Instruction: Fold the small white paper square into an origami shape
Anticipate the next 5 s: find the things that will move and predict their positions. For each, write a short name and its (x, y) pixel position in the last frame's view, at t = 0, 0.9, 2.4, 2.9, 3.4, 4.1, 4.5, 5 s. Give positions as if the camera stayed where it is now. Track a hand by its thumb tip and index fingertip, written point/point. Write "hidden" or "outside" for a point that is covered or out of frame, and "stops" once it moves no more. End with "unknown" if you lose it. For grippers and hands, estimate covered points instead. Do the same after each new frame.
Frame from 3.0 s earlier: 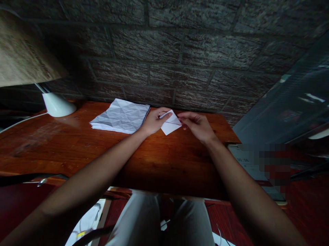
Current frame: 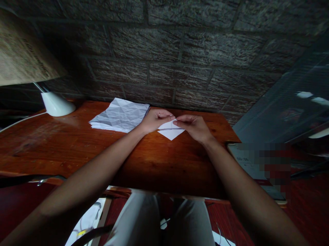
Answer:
small folded white origami paper: (171, 128) (171, 129) (173, 127) (173, 126) (174, 129) (172, 133) stops
left hand: (175, 118)/(174, 120) (175, 119)/(173, 121) (176, 119)/(175, 119) (175, 122)/(175, 119) (176, 119)/(175, 119) (177, 123)/(176, 125) (174, 126)/(176, 121) (173, 125)/(175, 123)
right hand: (172, 123)/(173, 121) (171, 122)/(173, 122) (171, 125)/(174, 118) (171, 126)/(174, 117) (172, 127)/(173, 118) (171, 133)/(172, 120) (172, 131)/(172, 120) (172, 131)/(171, 121)

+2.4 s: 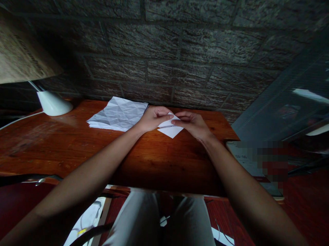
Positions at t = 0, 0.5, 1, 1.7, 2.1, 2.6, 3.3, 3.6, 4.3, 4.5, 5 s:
small folded white origami paper: (172, 126) (172, 125) (173, 128) (171, 132) (174, 132) (173, 131) (174, 126) (176, 127) (177, 128) (177, 129) (177, 125)
left hand: (174, 118)/(174, 118) (174, 121)/(174, 118) (175, 117)/(174, 117) (176, 122)/(175, 124) (172, 125)/(175, 120) (172, 124)/(174, 122) (172, 124)/(172, 121) (173, 122)/(174, 121) (175, 125)/(172, 127) (175, 125)/(173, 127) (173, 123)/(174, 122)
right hand: (170, 124)/(173, 117) (170, 125)/(173, 115) (171, 126)/(172, 116) (170, 132)/(171, 119) (171, 130)/(171, 119) (171, 129)/(170, 120) (173, 126)/(175, 119) (174, 125)/(175, 118) (173, 122)/(174, 123) (174, 122)/(175, 123) (173, 121)/(175, 120)

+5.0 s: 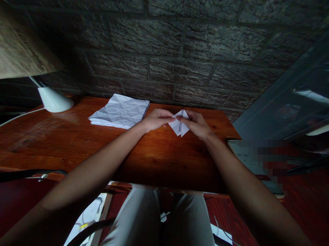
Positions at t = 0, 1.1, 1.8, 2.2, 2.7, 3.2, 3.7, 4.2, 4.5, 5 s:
small folded white origami paper: (179, 123) (183, 123) (173, 109) (171, 110) (172, 110) (170, 108) stops
left hand: (175, 120)/(176, 119) (176, 122)/(178, 120) (173, 113)/(168, 110) (174, 115)/(172, 110) (173, 112)/(171, 111) (171, 110)/(170, 110) (174, 114)/(172, 109) (175, 115)/(172, 112) (174, 113)/(171, 108) (174, 110)/(172, 109)
right hand: (175, 118)/(177, 118) (178, 121)/(179, 119) (183, 104)/(181, 111) (174, 116)/(182, 111) (174, 113)/(174, 115) (174, 116)/(171, 114) (172, 117)/(173, 113) (173, 115)/(175, 111) (172, 114)/(177, 109) (176, 112)/(178, 112)

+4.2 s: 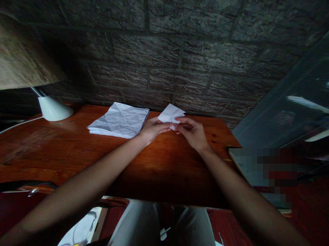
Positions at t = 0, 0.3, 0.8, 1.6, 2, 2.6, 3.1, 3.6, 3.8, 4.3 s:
small folded white origami paper: (171, 115) (169, 114) (170, 116) (176, 134) (174, 134) (173, 133) (172, 135) stops
left hand: (174, 124)/(172, 121) (173, 122)/(170, 117) (174, 120)/(171, 118) (175, 127)/(175, 124) stops
right hand: (172, 125)/(174, 121) (172, 124)/(177, 118) (175, 121)/(178, 121) (175, 124)/(177, 121) (173, 124)/(179, 124) (174, 126)/(176, 125) (170, 130)/(174, 130) (170, 130)/(172, 130) (170, 129)/(172, 129) (171, 131)/(171, 132)

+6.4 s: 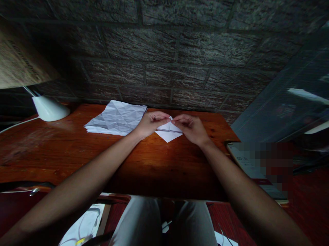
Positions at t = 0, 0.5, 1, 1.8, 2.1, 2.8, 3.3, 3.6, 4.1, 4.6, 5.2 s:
left hand: (171, 120)/(170, 118) (172, 126)/(171, 119) (172, 126)/(170, 119) (174, 129)/(171, 127) (174, 130)/(172, 128) (172, 132)/(171, 129) (173, 129)/(170, 128) (174, 126)/(171, 127) (175, 122)/(171, 125) (173, 123)/(172, 117) (172, 122)/(173, 117)

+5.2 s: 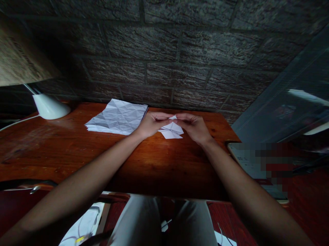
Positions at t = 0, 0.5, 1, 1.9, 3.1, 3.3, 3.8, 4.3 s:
left hand: (174, 122)/(174, 117) (173, 121)/(174, 117) (172, 121)/(174, 118) (172, 123)/(174, 119) (173, 124)/(173, 120) (173, 127)/(173, 125) (172, 130)/(175, 129) (173, 128)/(172, 132)

